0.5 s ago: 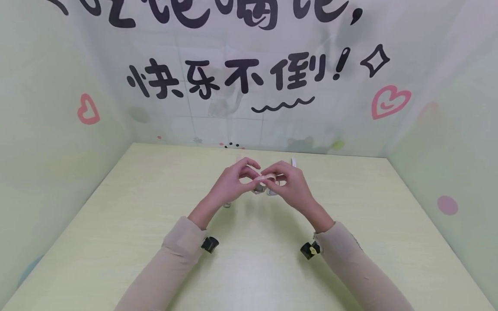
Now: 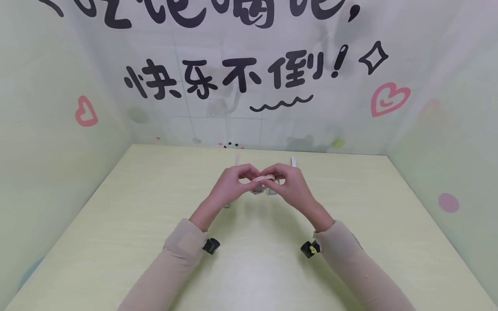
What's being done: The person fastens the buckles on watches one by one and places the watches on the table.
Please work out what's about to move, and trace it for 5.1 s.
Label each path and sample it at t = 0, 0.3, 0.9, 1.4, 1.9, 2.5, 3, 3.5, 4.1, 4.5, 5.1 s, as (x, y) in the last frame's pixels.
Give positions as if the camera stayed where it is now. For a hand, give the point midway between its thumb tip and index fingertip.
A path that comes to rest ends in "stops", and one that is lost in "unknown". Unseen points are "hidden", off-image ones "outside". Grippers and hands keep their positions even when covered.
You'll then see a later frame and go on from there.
beige strap watch: (261, 183) (259, 183) (259, 183) (259, 183) (258, 178) (260, 176) (260, 174) (258, 173) (257, 174) (256, 176) (255, 182)
left hand: (255, 180) (251, 180) (250, 182) (253, 176) (247, 170) (247, 169) (248, 172) (246, 170) (245, 172) (244, 175) (244, 182)
right hand: (253, 178) (254, 176) (255, 175) (255, 173) (256, 174) (258, 172) (259, 169) (256, 169) (254, 171) (254, 172) (253, 180)

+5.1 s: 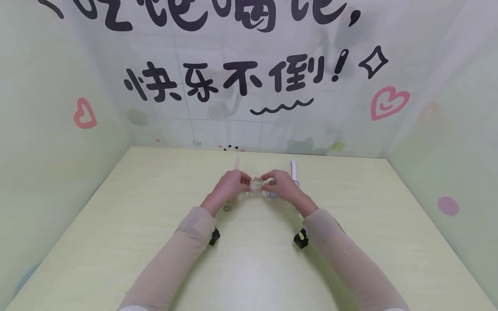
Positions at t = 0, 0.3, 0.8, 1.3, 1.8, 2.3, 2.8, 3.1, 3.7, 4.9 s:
pink strap round watch: (228, 205) (228, 205) (228, 205) (228, 205) (228, 205) (228, 205) (228, 205) (234, 183) (236, 182) (252, 169)
left hand: (245, 185) (245, 189) (243, 189) (234, 188) (229, 189) (223, 193) (223, 197) (222, 198) (225, 192) (240, 162)
right hand: (254, 183) (252, 187) (252, 186) (250, 186) (247, 185) (244, 187) (244, 187) (245, 187) (248, 187) (251, 169)

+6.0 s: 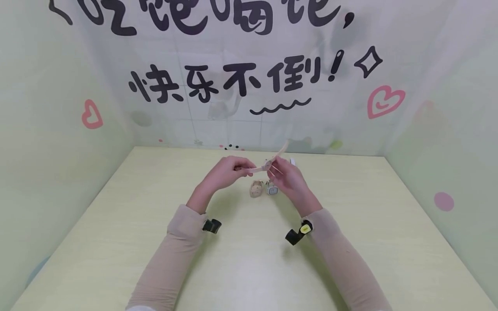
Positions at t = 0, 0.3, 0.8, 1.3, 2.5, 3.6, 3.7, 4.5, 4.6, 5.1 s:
pink strap round watch: (266, 166) (267, 167) (267, 166) (261, 163) (256, 166) (258, 172) stops
left hand: (246, 171) (245, 172) (239, 163) (229, 152) (236, 150) (248, 160) (248, 160) (250, 164) (249, 164) (245, 165)
right hand: (268, 157) (272, 156) (277, 154) (272, 153) (258, 160) (254, 165) (254, 165) (251, 166) stops

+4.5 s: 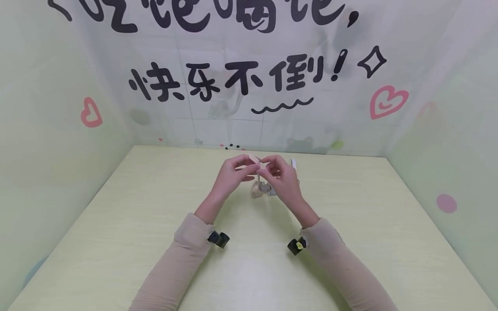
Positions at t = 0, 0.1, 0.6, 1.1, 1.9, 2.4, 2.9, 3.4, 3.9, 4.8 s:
left hand: (251, 164) (251, 164) (247, 165) (240, 158) (240, 158) (250, 174) (250, 179) (250, 176) stops

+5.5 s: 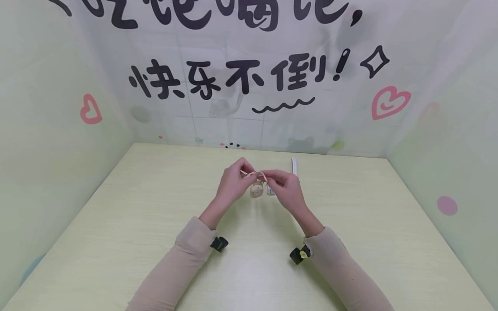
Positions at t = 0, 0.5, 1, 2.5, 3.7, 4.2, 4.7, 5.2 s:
right hand: (256, 175) (255, 177) (256, 177) (255, 176) (261, 171) (262, 169) (262, 172) (264, 168)

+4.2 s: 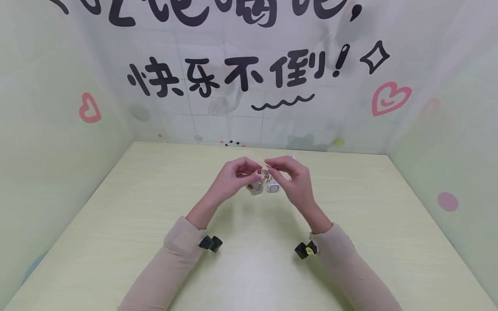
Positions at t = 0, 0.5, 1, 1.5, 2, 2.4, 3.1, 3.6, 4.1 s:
right hand: (261, 166) (261, 170) (263, 166) (267, 164) (261, 173) (259, 173) (255, 176) (252, 176) (258, 173)

